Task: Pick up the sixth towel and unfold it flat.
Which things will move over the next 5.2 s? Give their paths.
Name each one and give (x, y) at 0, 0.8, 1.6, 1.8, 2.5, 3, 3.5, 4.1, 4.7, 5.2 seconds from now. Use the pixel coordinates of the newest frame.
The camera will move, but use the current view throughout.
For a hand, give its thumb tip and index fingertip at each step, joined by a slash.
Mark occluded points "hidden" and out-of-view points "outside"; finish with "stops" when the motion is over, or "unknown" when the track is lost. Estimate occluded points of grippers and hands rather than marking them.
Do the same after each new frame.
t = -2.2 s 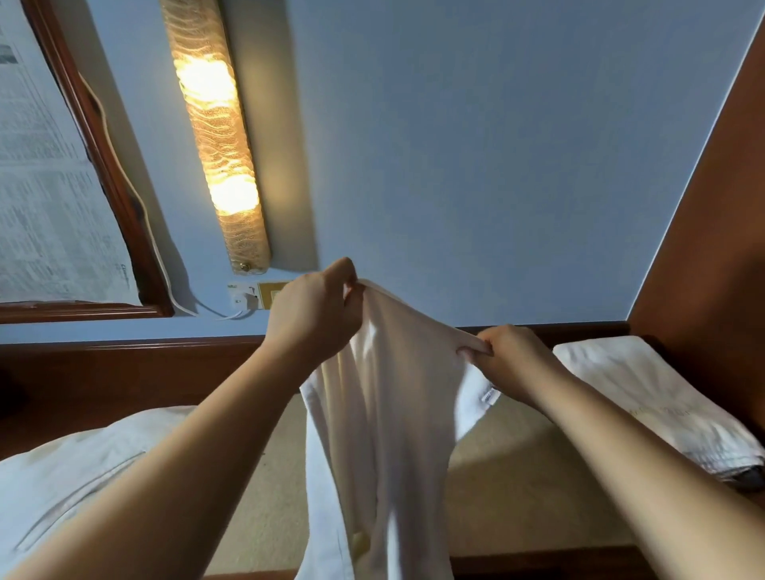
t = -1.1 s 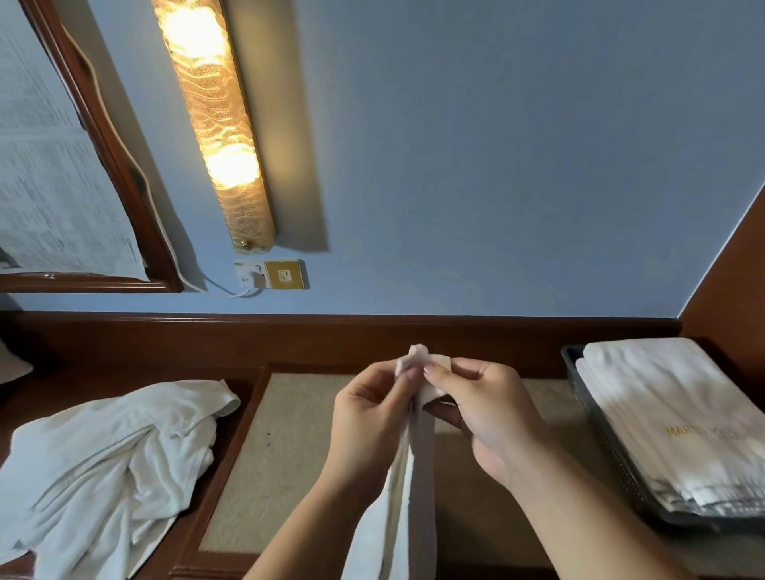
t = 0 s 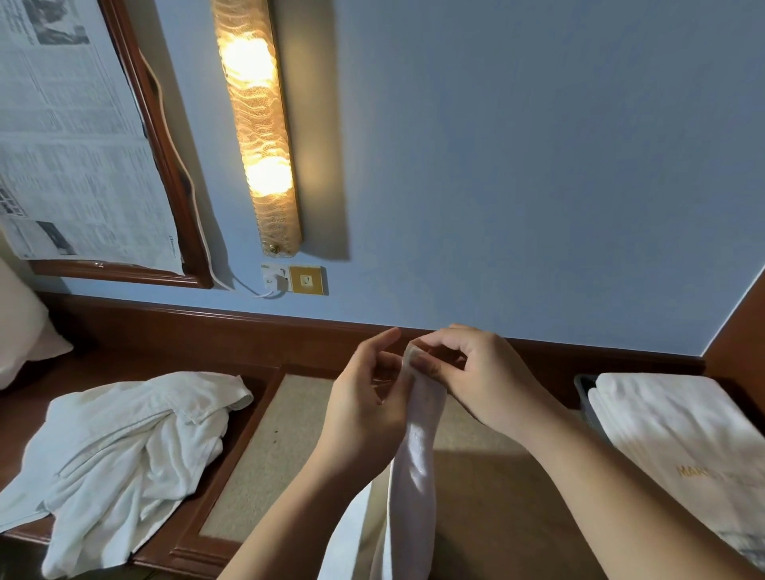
white towel: (404, 490) (367, 386) (314, 448) (308, 450) (377, 447) (372, 460) (369, 437) (348, 466) (371, 467) (365, 466)
left hand: (413, 368)/(401, 333) (344, 310)/(321, 313) (330, 335)/(322, 354) (329, 347)/(320, 355) (342, 428)/(353, 423) (319, 410)/(324, 394) (287, 321)/(301, 324) (338, 296)/(384, 295) (352, 387)/(327, 399) (297, 367)/(323, 339)
right hand: (412, 354)/(405, 345) (350, 237)/(351, 239) (406, 331)/(379, 296) (415, 356)/(391, 350) (480, 276)/(452, 272) (547, 274)/(517, 267) (581, 285)/(571, 301) (353, 357)/(379, 307) (417, 326)/(428, 330) (436, 377)/(450, 370)

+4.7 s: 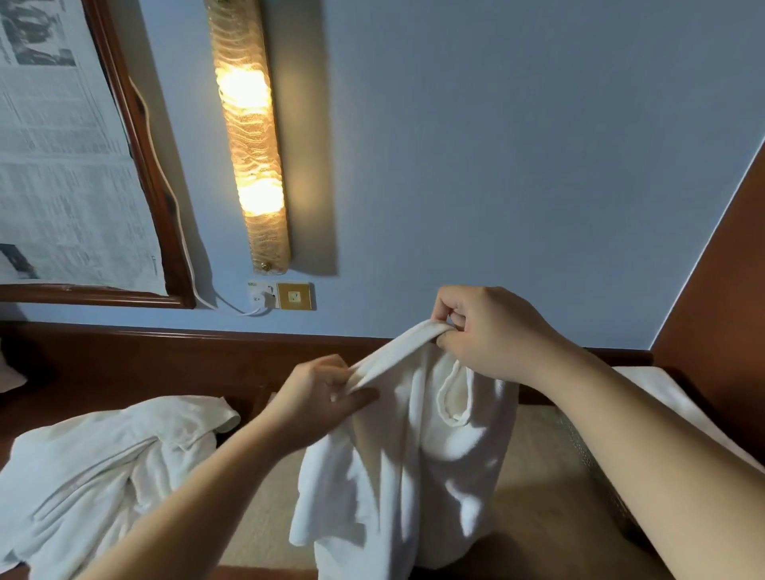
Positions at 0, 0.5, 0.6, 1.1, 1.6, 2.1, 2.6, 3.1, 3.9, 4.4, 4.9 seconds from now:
white towel: (404, 460) (395, 462) (400, 466) (398, 475) (392, 480) (388, 473) (383, 486) (387, 489) (416, 506) (417, 576) outside
left hand: (375, 391)/(350, 405) (320, 377)/(341, 350) (319, 375)/(337, 357) (321, 379)/(335, 370) (289, 415)/(297, 407) (288, 399)/(285, 395) (288, 411)/(250, 423) (297, 390)/(274, 414) (307, 382)/(295, 396) (327, 448)/(301, 413) (205, 529)/(185, 497)
right hand: (438, 331)/(449, 333) (452, 375)/(464, 368) (453, 381)/(453, 363) (464, 395)/(475, 410) (479, 369)/(455, 363) (491, 358)/(474, 362) (505, 378)/(487, 379) (490, 382)/(478, 388) (489, 413)/(500, 407) (570, 427)/(585, 435) (578, 565)/(635, 578)

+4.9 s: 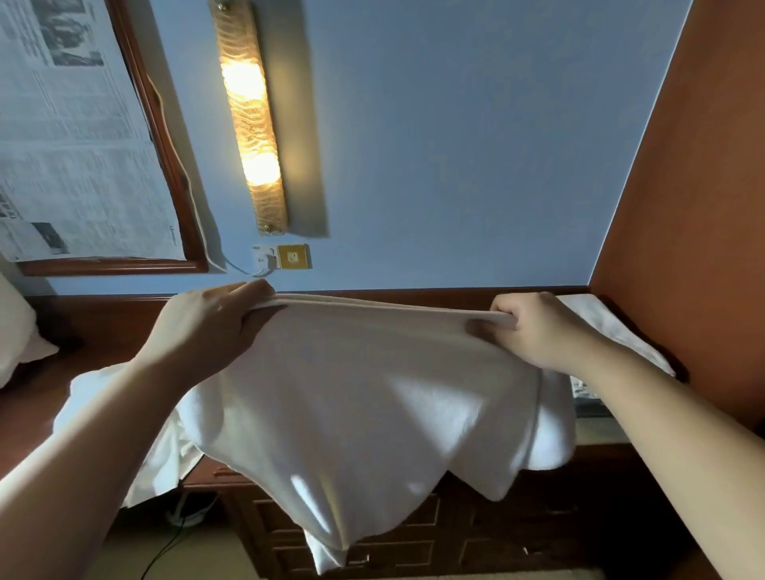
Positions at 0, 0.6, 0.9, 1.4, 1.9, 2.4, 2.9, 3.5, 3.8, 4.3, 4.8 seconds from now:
white towel: (377, 407) (373, 505) (379, 492) (387, 432) (397, 415) (393, 408) (393, 401) (386, 396) stops
left hand: (278, 307)/(262, 304) (251, 370)/(239, 367) (246, 387)/(240, 394) (310, 378)/(294, 379) (318, 365)/(316, 365) (327, 342)/(319, 346) (331, 343)/(323, 346) (323, 341)/(299, 351) (303, 340)/(295, 344) (300, 357)/(292, 366) (291, 351)/(286, 361)
right hand: (469, 320)/(504, 333) (479, 396)/(532, 390) (467, 384)/(495, 388) (457, 363)/(490, 371) (448, 361)/(465, 362) (436, 340)/(451, 344) (440, 338)/(456, 345) (425, 341)/(433, 329) (379, 355)/(395, 343) stops

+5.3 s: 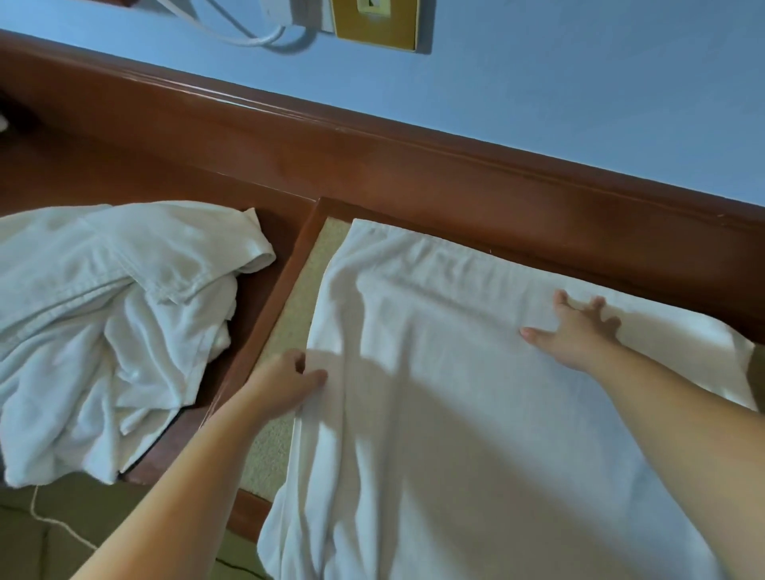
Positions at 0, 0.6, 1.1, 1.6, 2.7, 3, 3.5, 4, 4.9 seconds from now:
white towel: (508, 437) (477, 449) (470, 463) (433, 453) (419, 454) (423, 433) (412, 455) (411, 471) (466, 458)
left hand: (326, 372)/(313, 378) (303, 422)/(286, 439) (280, 468)/(269, 467) (240, 471)/(232, 487) (202, 556)/(189, 551) (218, 539)/(205, 543) (176, 554)/(197, 557) outside (448, 504)/(416, 433)
right hand: (521, 328)/(564, 292) (400, 382)/(422, 319) (398, 386)/(421, 320) (335, 330)/(333, 311) (334, 281)/(337, 269) (344, 286)/(341, 249) (308, 367)/(322, 320) (313, 373)/(323, 326) (549, 459)/(565, 422)

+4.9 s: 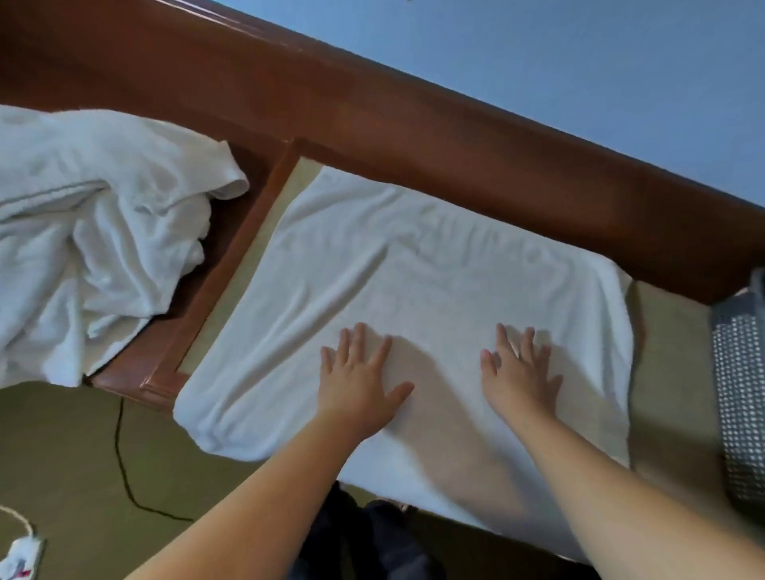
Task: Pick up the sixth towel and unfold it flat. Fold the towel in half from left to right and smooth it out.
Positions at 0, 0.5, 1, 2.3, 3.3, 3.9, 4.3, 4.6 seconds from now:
white towel: (424, 353) (430, 353) (443, 341) (463, 365) (507, 357) (468, 363) (465, 361) (458, 345)
left hand: (411, 379)/(385, 331) (539, 355)/(495, 294) (546, 352)/(499, 291) (548, 441)/(530, 381) (623, 432)/(633, 428) (531, 417)/(531, 362) (387, 343)/(349, 295) (297, 304)/(280, 290)
right hand: (488, 352)/(502, 328) (617, 317)/(626, 310) (627, 286)/(627, 288) (623, 489)/(620, 481) (624, 518)/(636, 511) (571, 417)/(581, 386) (599, 364)/(633, 366) (405, 313)/(397, 277)

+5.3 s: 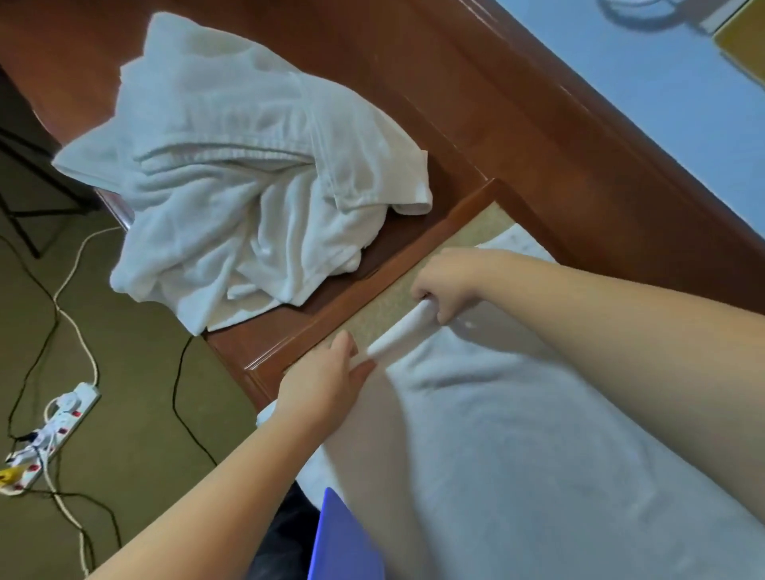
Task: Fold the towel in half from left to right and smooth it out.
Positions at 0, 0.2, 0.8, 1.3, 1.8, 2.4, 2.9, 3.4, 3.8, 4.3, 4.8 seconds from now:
white towel: (526, 448) (529, 440) (601, 538) outside outside (595, 567) (601, 573) outside outside outside outside
left hand: (371, 357)/(347, 358) (356, 369)/(336, 367) (470, 520)/(466, 523) (540, 520)/(521, 511) (556, 490)/(573, 491) (550, 487)/(564, 480) (606, 428)/(608, 429) (696, 454)/(687, 448) (700, 474)/(703, 476) (650, 568)/(649, 551) outside/(684, 568)
right hand: (445, 321)/(446, 304) (485, 278)/(496, 264) (681, 367)/(647, 344) (586, 467)/(597, 480) (500, 535)/(504, 542) outside outside outside outside outside outside

